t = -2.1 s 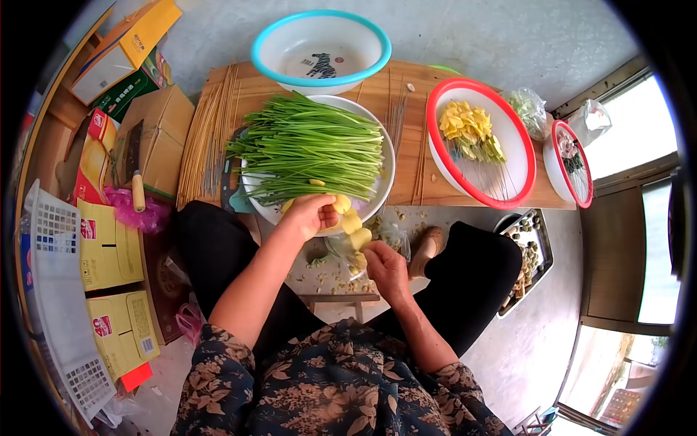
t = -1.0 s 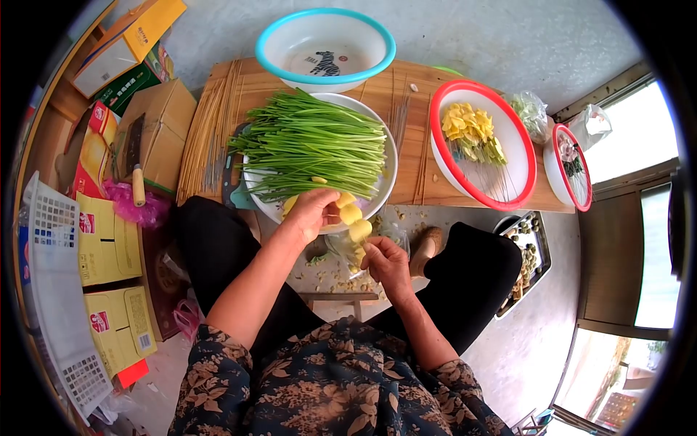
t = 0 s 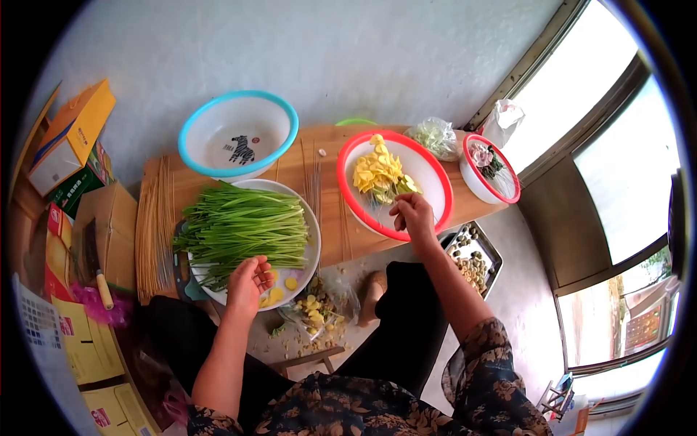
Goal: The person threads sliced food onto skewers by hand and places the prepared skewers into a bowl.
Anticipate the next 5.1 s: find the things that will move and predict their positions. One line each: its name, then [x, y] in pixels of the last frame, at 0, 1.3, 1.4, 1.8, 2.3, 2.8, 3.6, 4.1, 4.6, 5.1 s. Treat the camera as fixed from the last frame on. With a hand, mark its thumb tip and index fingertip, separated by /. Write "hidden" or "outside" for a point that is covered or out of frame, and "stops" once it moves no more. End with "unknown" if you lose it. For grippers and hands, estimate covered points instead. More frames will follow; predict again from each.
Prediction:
left hand: [253, 259]/[263, 259] [258, 263]/[267, 264] [256, 263]/[265, 264] [253, 265]/[262, 265] [258, 266]/[267, 266] [261, 266]/[269, 267] [261, 267]/[269, 269] [259, 270]/[267, 270] [263, 269]/[271, 271] [283, 274]/[291, 276]
right hand: [402, 202]/[396, 200] [339, 259]/[339, 257] [334, 254]/[331, 248] [328, 219]/[316, 209] [323, 219]/[311, 209] [339, 233]/[328, 221] [343, 271]/[348, 274] [344, 266]/[347, 272] [346, 268]/[344, 274] [338, 283]/[332, 292]

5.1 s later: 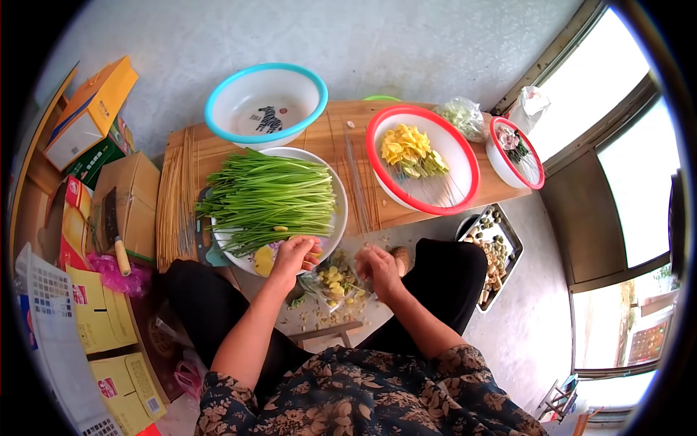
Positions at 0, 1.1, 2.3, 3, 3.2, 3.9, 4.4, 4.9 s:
thin metal skewer: [360, 262] [359, 233] [335, 288] [337, 289] stops
left hand: [309, 240]/[317, 242] [265, 250]/[257, 252] [293, 236]/[294, 235] [295, 236]/[295, 235] [297, 237]/[297, 235] [299, 239]/[302, 237] [302, 241]/[304, 238] [304, 244]/[305, 240]
right hand: [364, 251]/[358, 260] [357, 252]/[348, 256] [326, 277]/[316, 272] [327, 275]/[317, 271] [327, 275]/[318, 270] stops

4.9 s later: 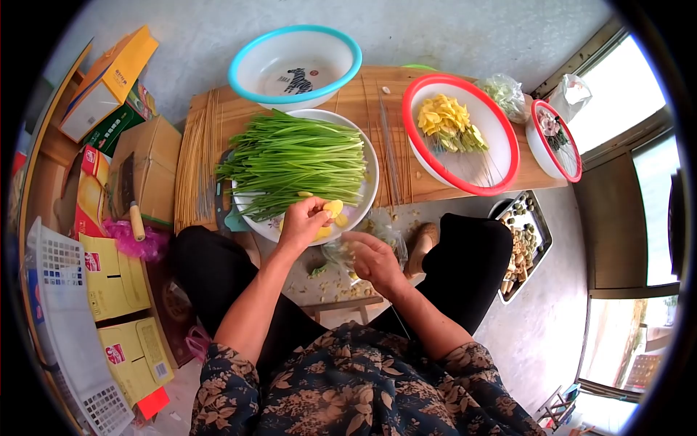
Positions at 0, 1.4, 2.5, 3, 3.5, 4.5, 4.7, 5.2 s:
thin metal skewer: [365, 263] [365, 252] [359, 255] [359, 254] [355, 252] [355, 248] [356, 249] [344, 238]
yellow potato slice: [333, 208] [339, 212] [336, 221] [334, 221] [332, 221] [334, 221] [338, 224] [327, 217]

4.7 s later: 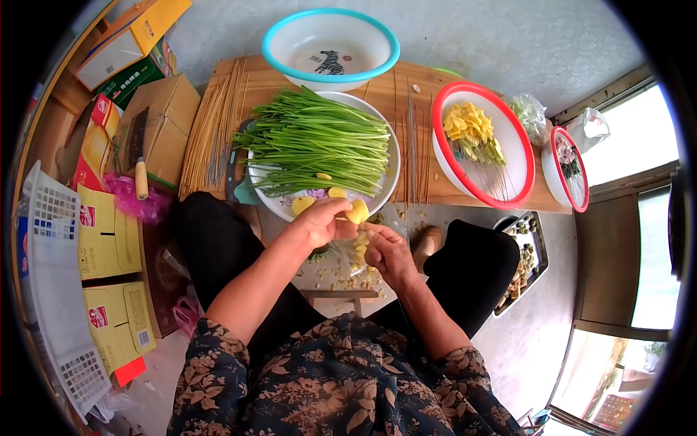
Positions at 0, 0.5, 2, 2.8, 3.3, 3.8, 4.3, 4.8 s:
thin metal skewer: [372, 240] [362, 227] [374, 227] [366, 230] [361, 234] [360, 232] stops
round potato slice: [302, 205] [302, 205] hidden [331, 191] [337, 187] [341, 188] [346, 190] [353, 196]
left hand: [350, 203]/[356, 205] [342, 196]/[346, 199] [317, 202]/[313, 193] [316, 181]/[324, 184] [330, 188]/[331, 184] [334, 189]/[334, 185] [337, 193]/[338, 190] [344, 195]/[345, 193]
right hand: [371, 233]/[361, 227] [370, 234]/[363, 234] [378, 229]/[374, 235] [370, 233]/[367, 239] [365, 236]/[363, 242] [365, 234]/[363, 242] [368, 235]/[365, 240] [370, 232]/[365, 236]

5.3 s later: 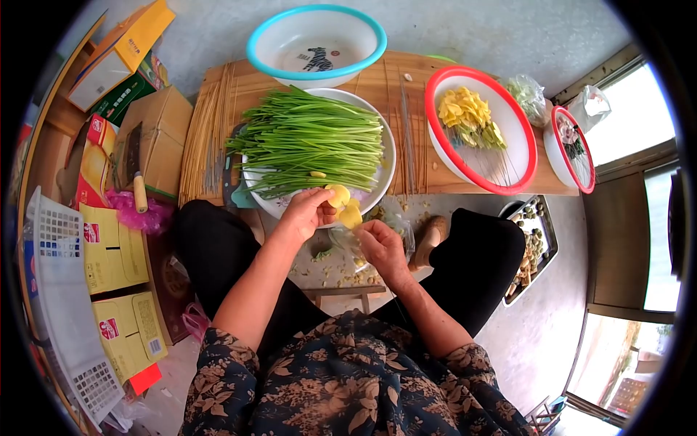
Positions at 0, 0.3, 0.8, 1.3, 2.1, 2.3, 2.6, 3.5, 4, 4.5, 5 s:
thin metal skewer: [355, 227] [354, 226] [354, 227] [353, 228] [351, 224] [352, 224] [353, 226] [391, 210] [384, 214] [355, 235] [354, 233]
yellow potato slice: [350, 216] [348, 215] [348, 215] [347, 217] [343, 209] [344, 209] [345, 211] [389, 200] [382, 204] [351, 229] [350, 227]
round potato slice: [339, 196] [337, 196] [335, 195] [334, 196] [334, 194] [336, 194] [338, 196] [386, 184] [376, 187] [342, 215] [340, 213]
small potato slice: hidden hidden hidden hidden hidden hidden hidden [306, 207] [311, 205] [323, 188] [323, 184]
left hand: [330, 191]/[333, 194] [329, 190]/[331, 193] [325, 187]/[328, 190] [324, 185]/[330, 192] [325, 186]/[331, 186] [326, 186]/[330, 186] [328, 188]/[336, 189] [368, 244]/[383, 223] [306, 209]/[305, 198] [315, 188]/[315, 186] [317, 185]/[317, 184]
right hand: [359, 231]/[357, 235] [359, 231]/[356, 233] [360, 231]/[354, 232] [360, 235]/[355, 235] [359, 232]/[354, 234] [359, 233]/[354, 235] [361, 233]/[354, 235] [396, 214]/[387, 217] [391, 218]/[383, 224] [362, 240]/[360, 249] [359, 238]/[355, 247]

